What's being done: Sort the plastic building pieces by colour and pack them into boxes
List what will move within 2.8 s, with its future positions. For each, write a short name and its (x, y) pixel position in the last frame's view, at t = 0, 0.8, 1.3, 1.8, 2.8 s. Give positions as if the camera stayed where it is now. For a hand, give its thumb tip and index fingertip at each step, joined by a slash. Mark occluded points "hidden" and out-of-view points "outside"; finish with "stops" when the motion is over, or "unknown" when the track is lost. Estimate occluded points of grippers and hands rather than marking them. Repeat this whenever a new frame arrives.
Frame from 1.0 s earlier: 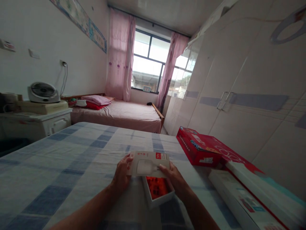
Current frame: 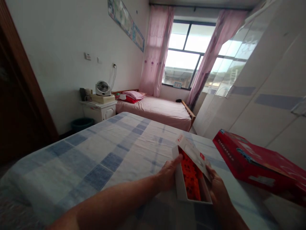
small white box: (191, 181) (168, 149) (124, 123) (129, 119) hidden
white card with charger picture: (194, 155) (195, 158) (189, 158) (186, 158) (177, 174)
orange building pieces: (191, 179) (169, 145) (129, 127) stops
left hand: (182, 156)/(190, 158) (161, 140)/(174, 142) (125, 117)/(126, 121) (133, 121)/(127, 116) unknown

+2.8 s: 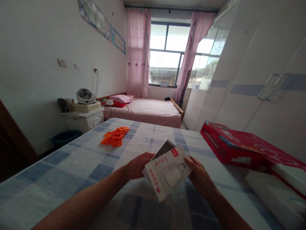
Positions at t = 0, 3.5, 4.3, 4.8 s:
small white box: hidden (139, 133) (131, 130) (131, 130)
white card with charger picture: (168, 172) (141, 125) (133, 124) (133, 124)
right hand: (185, 157)/(181, 156) (183, 157)/(181, 154) (179, 161)/(176, 156) (297, 214)/outside

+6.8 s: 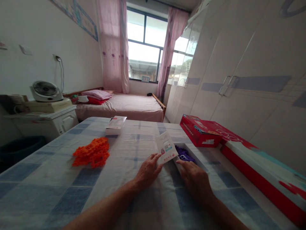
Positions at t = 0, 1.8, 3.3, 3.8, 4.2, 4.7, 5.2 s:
long white box: (187, 160) (87, 143) (149, 140) (134, 125) stops
purple building pieces: (185, 155) (99, 162) (95, 164) stops
left hand: (161, 165)/(163, 155) (86, 138)/(80, 134) (138, 151)/(143, 152) (150, 171)/(155, 171) stops
right hand: (183, 168)/(177, 162) (144, 165)/(139, 159) (154, 143)/(153, 149) (140, 124)/(139, 128) (156, 143)/(162, 134) (164, 160)/(172, 146) (167, 159)/(166, 154)

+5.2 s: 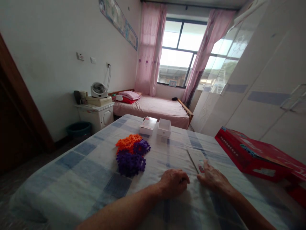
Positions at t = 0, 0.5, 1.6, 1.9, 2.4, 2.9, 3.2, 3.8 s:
white card with blue and red print: (198, 160) (205, 157) (163, 123) stops
red shoebox: (297, 194) (297, 194) (297, 194) (297, 194) (297, 194) hidden hidden outside
left hand: (185, 182)/(190, 184) (185, 182)/(190, 184) (185, 182)/(191, 184) (182, 182)/(188, 184) (185, 181)/(186, 185) (187, 182)/(187, 185) (186, 181)/(186, 185) (191, 180)/(190, 173)
right hand: (202, 175)/(200, 169) (219, 176)/(213, 167) (158, 128)/(158, 126) (175, 152)/(173, 141) outside unknown

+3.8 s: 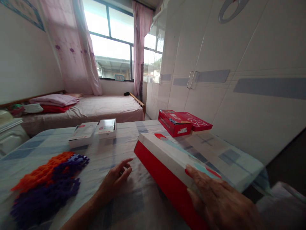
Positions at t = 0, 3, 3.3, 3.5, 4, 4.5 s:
red shoebox: (172, 185) (80, 144) (78, 141) (88, 129) (135, 145) (142, 157)
white patterned shoebox lid: (178, 158) (112, 186) stops
lime green building pieces: hidden (59, 184) (56, 185) (56, 189) (84, 184) (84, 184)
left hand: (130, 168)/(133, 161) (84, 179)/(85, 177) (87, 178)/(88, 176) (86, 178)/(87, 175) (97, 172)/(97, 171) (114, 154)/(116, 151)
right hand: (195, 195)/(186, 170) outside/(29, 105) outside/(37, 101) outside/(53, 95) unknown

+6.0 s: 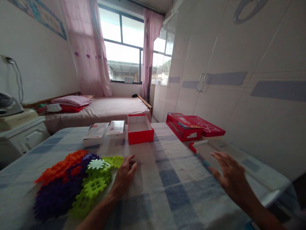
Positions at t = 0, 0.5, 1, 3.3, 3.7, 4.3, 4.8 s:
red shoebox: (140, 129) (140, 129) (140, 129) (140, 129) (149, 117) (157, 118) (142, 123)
white patterned shoebox lid: (237, 168) hidden hidden (100, 126) (109, 127) (141, 130) (140, 136)
left hand: (136, 163)/(135, 156) (136, 164)/(135, 156) (135, 165)/(136, 156) (99, 142)/(101, 140) (100, 143)/(102, 138) (136, 131)/(135, 134) (140, 148)/(136, 141)

